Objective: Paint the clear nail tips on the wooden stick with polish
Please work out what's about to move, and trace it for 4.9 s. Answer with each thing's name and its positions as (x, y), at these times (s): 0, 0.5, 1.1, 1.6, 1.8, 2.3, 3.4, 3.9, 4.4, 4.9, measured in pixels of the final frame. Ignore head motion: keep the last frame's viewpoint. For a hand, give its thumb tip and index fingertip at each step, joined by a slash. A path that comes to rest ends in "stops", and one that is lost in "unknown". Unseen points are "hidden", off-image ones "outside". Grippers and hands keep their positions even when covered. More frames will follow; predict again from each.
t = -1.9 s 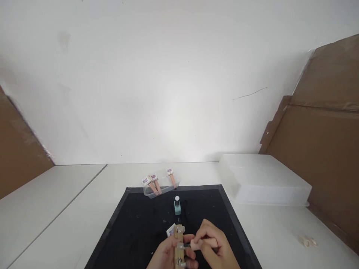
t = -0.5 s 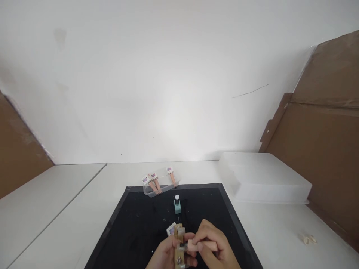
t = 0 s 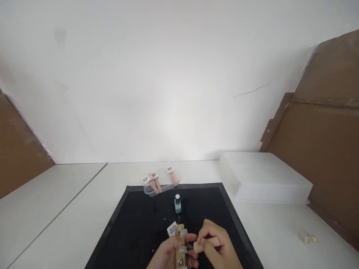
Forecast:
pink nail polish brush cap: (205, 244) (202, 257) (201, 258) (204, 256) (206, 255) (204, 252) (204, 255) (208, 243) (209, 242) (210, 240)
left hand: (185, 241)/(196, 239) (182, 235)/(191, 231) (181, 234)/(191, 228) (183, 235)/(192, 232) (184, 237)/(193, 234) (182, 235)/(192, 233) (183, 235)/(191, 230) (182, 235)/(192, 234) (184, 235)/(193, 235) (183, 237)/(191, 232)
right hand: (201, 240)/(202, 252) (197, 251)/(194, 264) (198, 256)/(192, 268) (202, 255)/(196, 266) (204, 253)/(198, 264) (200, 248)/(197, 260) (203, 253)/(197, 265) (205, 238)/(203, 249) (205, 235)/(204, 246) (204, 231)/(205, 243)

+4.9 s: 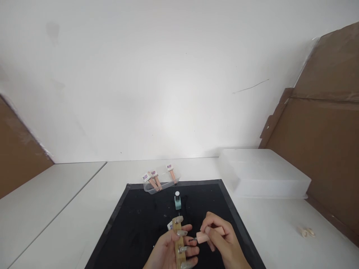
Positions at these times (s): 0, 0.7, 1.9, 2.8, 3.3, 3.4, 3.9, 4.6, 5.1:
wooden stick with clear nail tips: (179, 249) (182, 244) (184, 245) stops
pink nail polish brush cap: (209, 235) (209, 234) (209, 236) (203, 246) (206, 246) (210, 240) (210, 238) (202, 245) (201, 251)
right hand: (203, 226)/(204, 237) (203, 224)/(204, 235) (204, 227)/(203, 235) (198, 240)/(196, 252) (200, 239)/(204, 254) (203, 231)/(209, 247) (203, 229)/(209, 245) (196, 237)/(199, 252) (195, 246)/(197, 261)

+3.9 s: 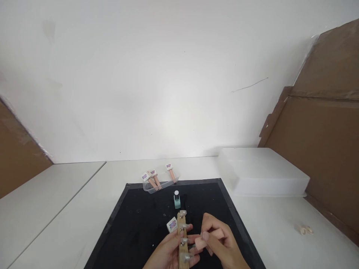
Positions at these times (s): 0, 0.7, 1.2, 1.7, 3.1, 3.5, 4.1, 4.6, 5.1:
pink nail polish brush cap: (208, 238) (200, 246) (199, 251) (199, 251) (202, 249) (203, 248) (207, 238) (199, 247) (205, 243)
right hand: (201, 229)/(207, 245) (194, 237)/(197, 253) (193, 246)/(195, 261) (193, 245)/(198, 261) (194, 239)/(199, 258) (195, 237)/(201, 256) (199, 222)/(206, 242) (193, 238)/(196, 254) (197, 225)/(207, 249)

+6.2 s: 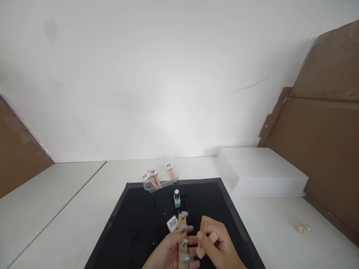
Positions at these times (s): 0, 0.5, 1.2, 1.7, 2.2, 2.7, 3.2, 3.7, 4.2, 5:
pink nail polish brush cap: (206, 245) (198, 252) (204, 248) (206, 247) (204, 249) (198, 251) (200, 251) (202, 251) (205, 253) (206, 253)
right hand: (198, 229)/(206, 254) (192, 251)/(190, 258) (194, 234)/(202, 260) (205, 235)/(195, 251) (208, 234)/(192, 252) (196, 242)/(188, 263) (195, 237)/(194, 260) (195, 240)/(203, 265) (196, 241)/(210, 256) (194, 243)/(207, 265)

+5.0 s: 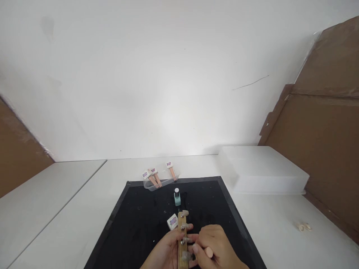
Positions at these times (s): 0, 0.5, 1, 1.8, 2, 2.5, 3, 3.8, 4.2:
pink nail polish brush cap: (205, 252) (205, 253) (207, 253) (196, 250) (196, 251) (197, 251) (200, 251) stops
right hand: (193, 241)/(207, 263) (192, 242)/(205, 264) (198, 240)/(203, 261) (191, 242)/(188, 260) (190, 243)/(188, 261) (190, 242)/(189, 263) (191, 241)/(196, 267) (190, 240)/(203, 266) (194, 240)/(192, 261)

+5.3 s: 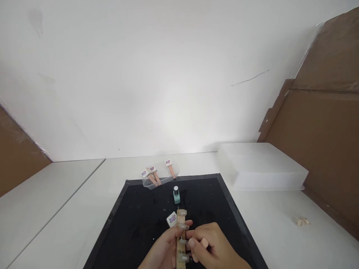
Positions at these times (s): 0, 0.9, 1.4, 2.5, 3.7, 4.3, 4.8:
wooden stick with clear nail tips: (181, 243) (181, 242) (181, 242) (180, 245) (179, 250) stops
pink nail polish brush cap: (200, 248) (198, 249) (200, 248) (199, 247) (212, 249) stops
left hand: (185, 227)/(192, 223) (184, 227)/(190, 224) (184, 226)/(189, 223) (184, 229)/(190, 226) (182, 234)/(189, 227) (180, 231)/(190, 227) (181, 231)/(190, 225)
right hand: (187, 238)/(199, 267) (190, 240)/(194, 263) (193, 239)/(195, 262) (193, 236)/(189, 254) (206, 226)/(203, 253) stops

